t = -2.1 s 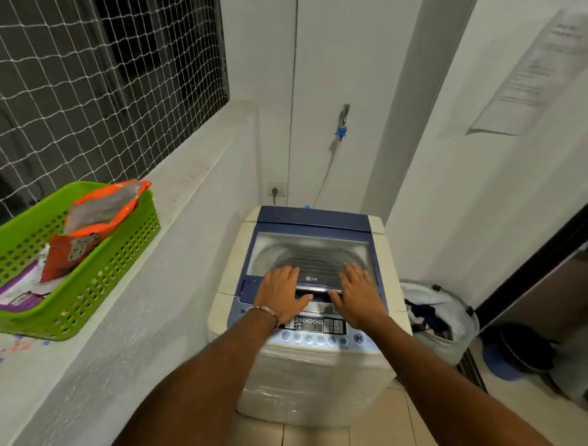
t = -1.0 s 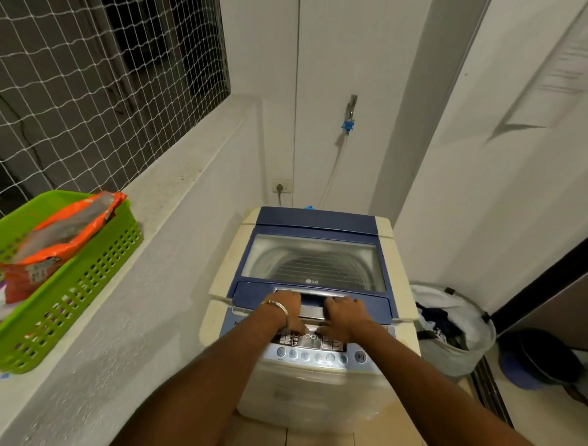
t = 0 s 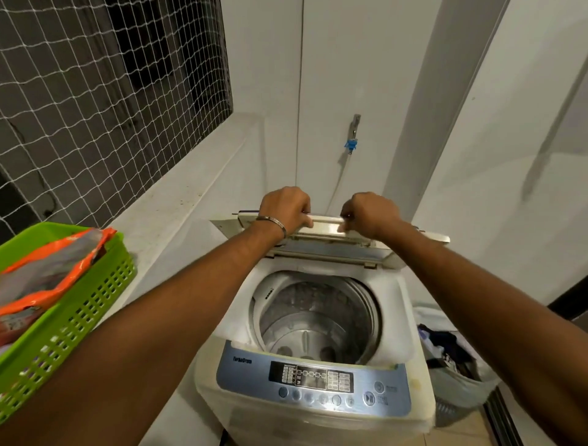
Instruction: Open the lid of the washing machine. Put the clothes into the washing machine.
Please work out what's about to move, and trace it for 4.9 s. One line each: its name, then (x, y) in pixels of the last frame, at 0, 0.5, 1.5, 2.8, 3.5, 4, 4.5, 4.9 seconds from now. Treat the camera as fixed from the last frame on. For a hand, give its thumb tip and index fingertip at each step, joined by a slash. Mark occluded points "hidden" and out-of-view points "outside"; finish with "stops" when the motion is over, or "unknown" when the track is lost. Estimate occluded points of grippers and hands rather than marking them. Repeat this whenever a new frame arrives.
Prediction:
washing machine lid: (326, 242) (329, 222) (328, 215) (319, 217) stops
left hand: (314, 222)/(306, 212) (300, 180)/(306, 182) (311, 168)/(308, 161) (315, 271)/(315, 239) (404, 319)/(395, 283) (482, 323)/(461, 287) (473, 303)/(456, 284) (463, 309)/(444, 288)
right hand: (338, 225)/(343, 215) (345, 182)/(349, 179) (349, 171)/(348, 166) (347, 271)/(356, 239) (438, 328)/(442, 295) (513, 329)/(513, 299) (497, 314)/(491, 293) (482, 316)/(472, 299)

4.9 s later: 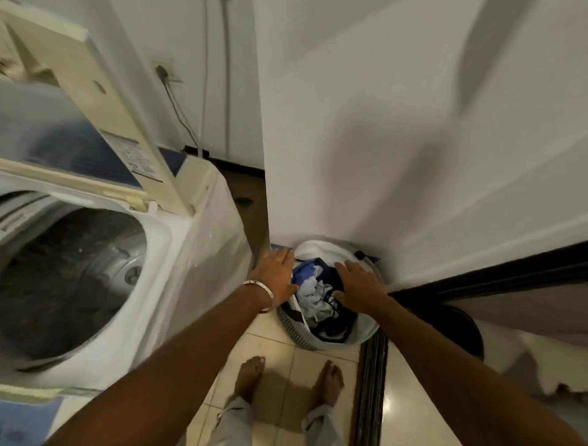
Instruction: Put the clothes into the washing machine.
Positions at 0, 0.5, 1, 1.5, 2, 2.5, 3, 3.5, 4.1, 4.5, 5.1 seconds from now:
bundle of light blue, navy and olive clothes: (320, 296) (320, 296) (321, 294) (318, 302) (320, 302) (324, 292) (341, 277) (359, 247) (192, 134) hidden outside
left hand: (299, 283)/(292, 245) (318, 280)/(304, 253) (316, 297)/(303, 265) (324, 289)/(297, 286) (320, 284)/(313, 288) (324, 280)/(317, 277) (348, 278)/(337, 268) (379, 254)/(361, 244) unknown
right hand: (332, 291)/(338, 261) (333, 282)/(334, 259) (326, 299)/(334, 270) (321, 297)/(332, 284) (328, 292)/(327, 289) (340, 287)/(335, 283) (361, 269)/(353, 258) (401, 243)/(380, 228) unknown

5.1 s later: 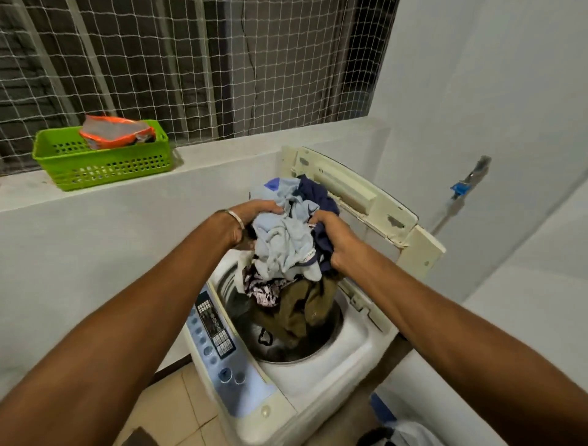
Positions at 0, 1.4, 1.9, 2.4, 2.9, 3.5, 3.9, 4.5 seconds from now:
bundle of light blue, navy and olive clothes: (289, 257) (274, 333) stops
left hand: (288, 216)/(283, 223) (456, 415)/(450, 418) outside outside outside outside outside outside
right hand: (305, 225)/(308, 228) (470, 420)/(465, 428) outside outside outside outside outside outside

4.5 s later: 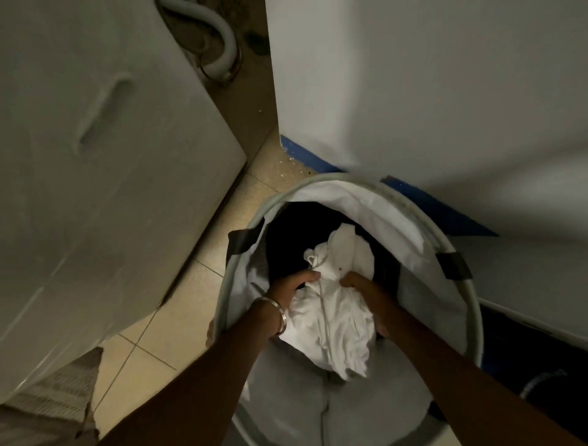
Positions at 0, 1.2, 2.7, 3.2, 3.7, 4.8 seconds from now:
bundle of white and black clothes: (331, 290) outside hidden hidden hidden hidden
left hand: (324, 277)/(323, 281) outside/(332, 379) unknown
right hand: (337, 282)/(337, 281) (420, 402)/(406, 421) unknown

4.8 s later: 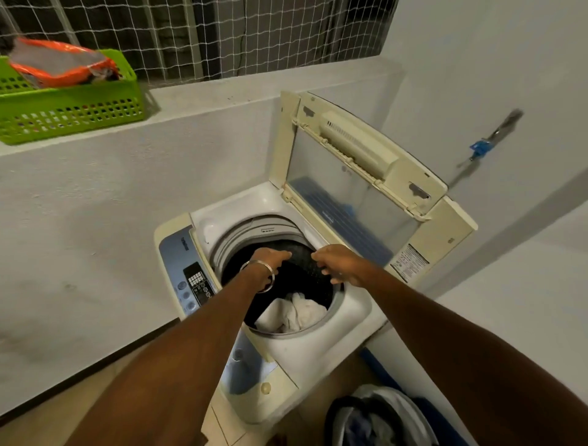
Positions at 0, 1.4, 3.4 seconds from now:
bundle with blue plaid shirt: (366, 429) (366, 429) outside
left hand: (293, 253)/(286, 259) outside (388, 435)/(370, 442)
right hand: (312, 254)/(313, 260) outside unknown

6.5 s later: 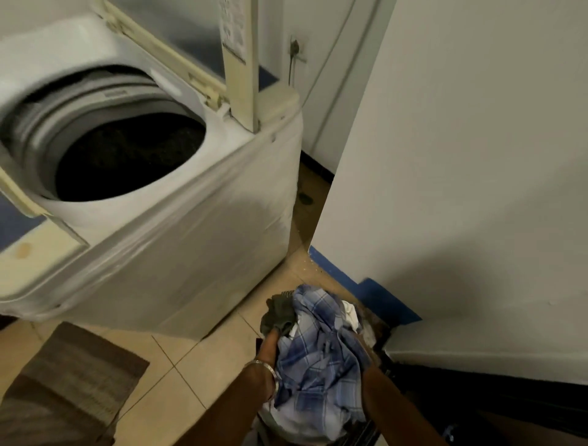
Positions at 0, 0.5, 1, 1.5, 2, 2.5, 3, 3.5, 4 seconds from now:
bundle with blue plaid shirt: hidden hidden (242, 86) hidden (36, 109) (72, 144) (46, 117) (43, 48) (56, 98)

